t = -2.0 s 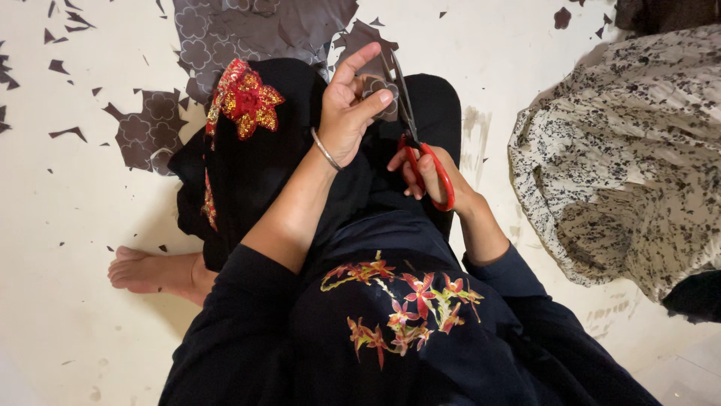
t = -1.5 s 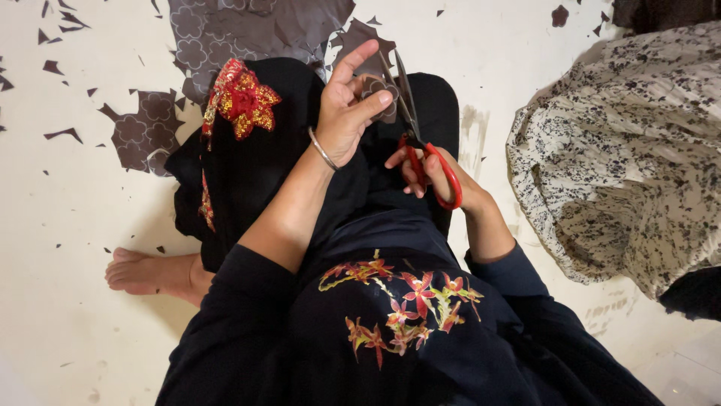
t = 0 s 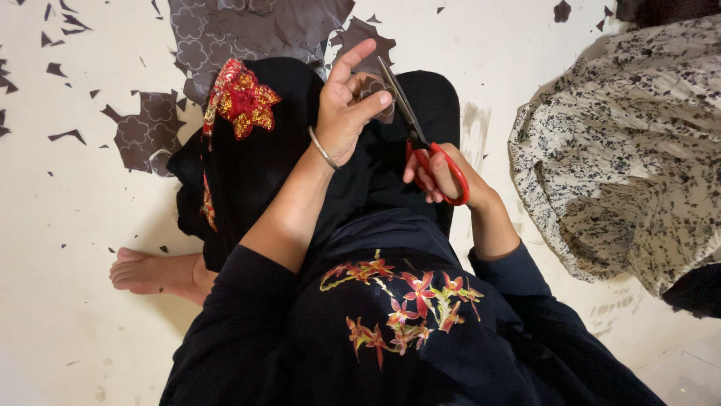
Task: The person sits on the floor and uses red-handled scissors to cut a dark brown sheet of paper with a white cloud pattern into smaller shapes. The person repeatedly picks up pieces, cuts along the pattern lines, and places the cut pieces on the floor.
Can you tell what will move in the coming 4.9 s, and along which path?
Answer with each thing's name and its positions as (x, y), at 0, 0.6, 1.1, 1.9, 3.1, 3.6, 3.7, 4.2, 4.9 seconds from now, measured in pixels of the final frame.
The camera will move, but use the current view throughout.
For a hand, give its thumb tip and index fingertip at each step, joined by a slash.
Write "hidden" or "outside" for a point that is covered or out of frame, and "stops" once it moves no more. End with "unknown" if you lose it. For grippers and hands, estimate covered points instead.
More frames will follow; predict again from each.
red-handled scissors: (418, 138) (445, 78) (423, 115) (402, 125) stops
small brown flower-shaped cutout: (377, 96) (394, 113) (375, 83) (373, 80) (372, 80) (370, 78) (370, 78) (362, 80) (371, 85)
left hand: (387, 96)/(372, 45) (394, 117)/(399, 91) (378, 84)/(372, 72) (376, 83)/(364, 76) (378, 82)/(362, 78) (377, 82)/(361, 73) (376, 82)/(360, 72) (372, 81)/(358, 66) (381, 87)/(368, 70)
right hand: (444, 153)/(413, 177) (411, 102)/(416, 102) (419, 136)/(402, 134) (403, 146)/(379, 142) (406, 149)/(377, 143) (424, 150)/(385, 159) (425, 149)/(389, 162) (426, 151)/(399, 171) (428, 154)/(384, 164)

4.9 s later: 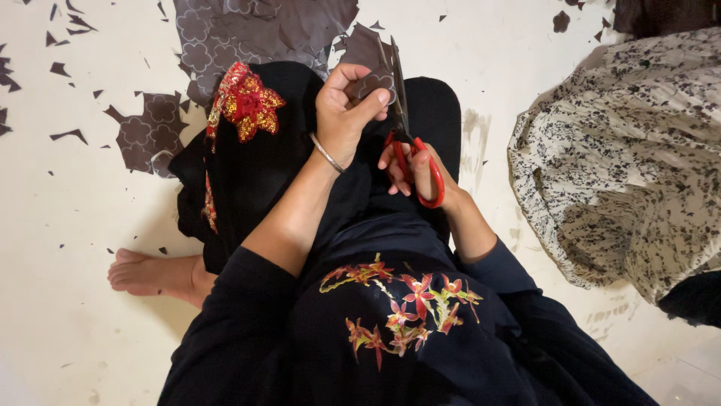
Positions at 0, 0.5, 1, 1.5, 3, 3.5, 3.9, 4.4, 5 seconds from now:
red-handled scissors: (402, 130) (401, 129) (412, 129) (405, 126) (405, 132) (407, 133) (411, 126) (421, 135) (422, 141)
small brown flower-shaped cutout: (374, 89) (372, 88) (369, 83) (372, 82) (374, 87) (375, 87) (372, 83) (379, 98) (379, 103)
left hand: (384, 92)/(371, 75) (381, 90)/(371, 74) (378, 90)/(377, 84) (385, 92)/(378, 82) (383, 90)/(373, 91) (383, 90)/(375, 89) (380, 86)/(374, 85) (386, 101)/(385, 104) (389, 107)/(386, 107)
right hand: (430, 156)/(385, 167) (429, 157)/(388, 170) (422, 161)/(396, 151) (418, 159)/(389, 151) (439, 163)/(403, 177) (440, 162)/(407, 179) (432, 156)/(407, 171) (428, 171)/(409, 153) (440, 168)/(409, 170)

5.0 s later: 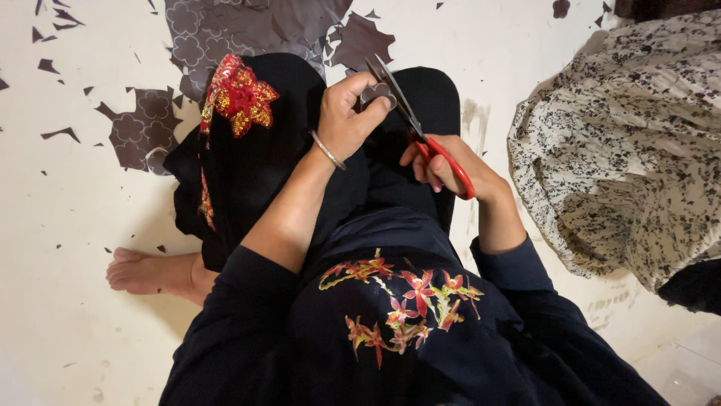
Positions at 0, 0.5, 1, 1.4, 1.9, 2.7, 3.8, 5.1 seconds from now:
red-handled scissors: (420, 134) (412, 132) (411, 132) (411, 132) (412, 132) (411, 120) (411, 127) (423, 134)
right hand: (438, 161)/(408, 163) (437, 167)/(394, 156) (443, 163)/(400, 164) (443, 165)/(409, 168) (443, 168)/(401, 162) (394, 160)/(402, 141) (410, 164)/(401, 145) (431, 168)/(423, 163)

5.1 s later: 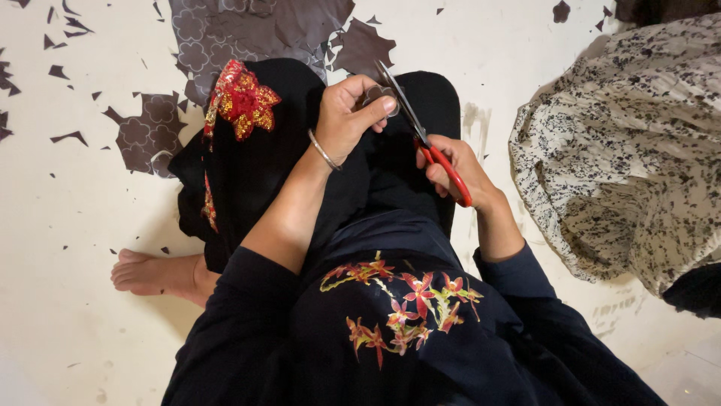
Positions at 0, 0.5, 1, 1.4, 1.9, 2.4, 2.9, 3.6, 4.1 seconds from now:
red-handled scissors: (424, 139) (432, 139) (444, 125) (436, 130) (435, 126) (437, 118) (441, 114) (439, 116) (435, 113)
small brown flower-shaped cutout: (382, 100) (383, 102) (378, 100) (387, 102) (392, 101) (382, 86) hidden hidden hidden
left hand: (392, 101)/(387, 103) (395, 104)/(390, 104) (391, 102)/(386, 94) (391, 101)/(393, 98) (383, 94)/(394, 98) (364, 77)/(375, 78) outside (345, 33)/(333, 4) (349, 49)/(353, 27)
right hand: (431, 173)/(424, 167) (438, 171)/(435, 169) (446, 161)/(430, 147) (431, 169)/(428, 149) (440, 152)/(427, 156) (453, 126)/(423, 149) (459, 117)/(424, 143) (458, 116)/(422, 147) (450, 120)/(420, 145)

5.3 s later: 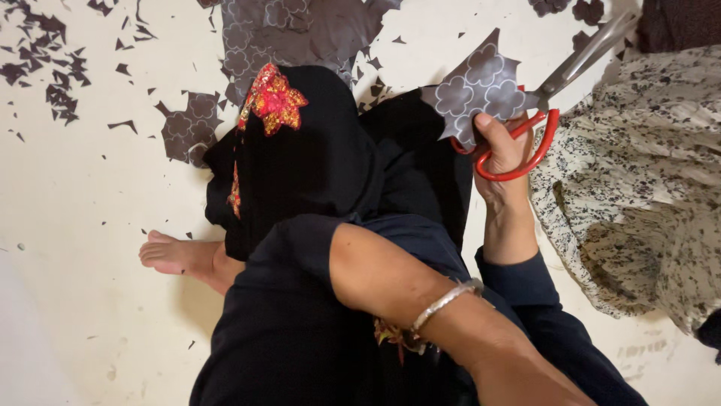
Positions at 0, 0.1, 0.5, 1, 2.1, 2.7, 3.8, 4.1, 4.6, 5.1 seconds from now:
red-handled scissors: (539, 101) (540, 99) (578, 81) (468, 66) (427, 96) (428, 100) (430, 100) (442, 100) (436, 113) (432, 114)
jagged brown piece with several flower outlines: (479, 92) (480, 90) (494, 90) (429, 88) (390, 45) (387, 45) (385, 38) (378, 34) (385, 41) (386, 43)
left hand: outside outside (447, 108)/(444, 65) (427, 125)/(433, 99) (410, 74)/(408, 76) (407, 73)/(405, 61) (394, 73)/(397, 73) (389, 69)/(391, 72) stops
right hand: (482, 118)/(486, 96) (485, 111)/(486, 94) (502, 112)/(520, 97) (441, 101)/(455, 88) (426, 121)/(400, 109) (432, 124)/(408, 126) (438, 133)/(416, 137) (440, 127)/(418, 128) (430, 143)/(419, 130) (442, 153)/(417, 143)

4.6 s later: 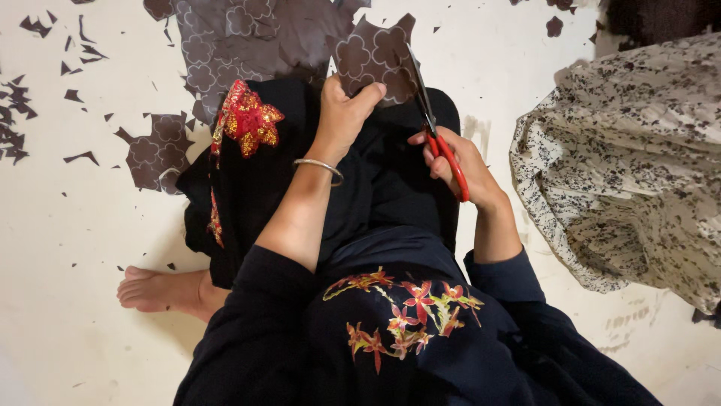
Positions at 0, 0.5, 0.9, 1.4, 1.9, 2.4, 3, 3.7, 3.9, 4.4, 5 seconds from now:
red-handled scissors: (431, 127) (427, 128) (427, 120) (412, 128) (415, 129) (424, 125) (426, 125) (445, 129) (444, 131) (445, 135) (445, 137)
jagged brown piece with several flower outlines: (375, 60) (377, 62) (404, 49) (369, 52) (371, 53) (373, 54) (372, 56) (383, 69) (389, 73) (393, 78) (396, 82)
left hand: (381, 84)/(377, 88) (381, 89)/(379, 83) (376, 121)/(395, 75) (383, 84)/(385, 74) (387, 84)/(387, 78) (389, 85)/(384, 70) (386, 87)/(382, 75) (399, 102)/(393, 85) (402, 108)/(396, 94) (405, 114)/(401, 96) (404, 116)/(397, 83)
right hand: (430, 161)/(413, 143) (443, 170)/(412, 156) (432, 161)/(407, 149) (411, 169)/(400, 149) (421, 168)/(404, 153) (432, 165)/(419, 152) (439, 161)/(423, 153) (464, 165)/(446, 156) (466, 165)/(440, 159) (479, 164)/(453, 167) (476, 164)/(450, 172)

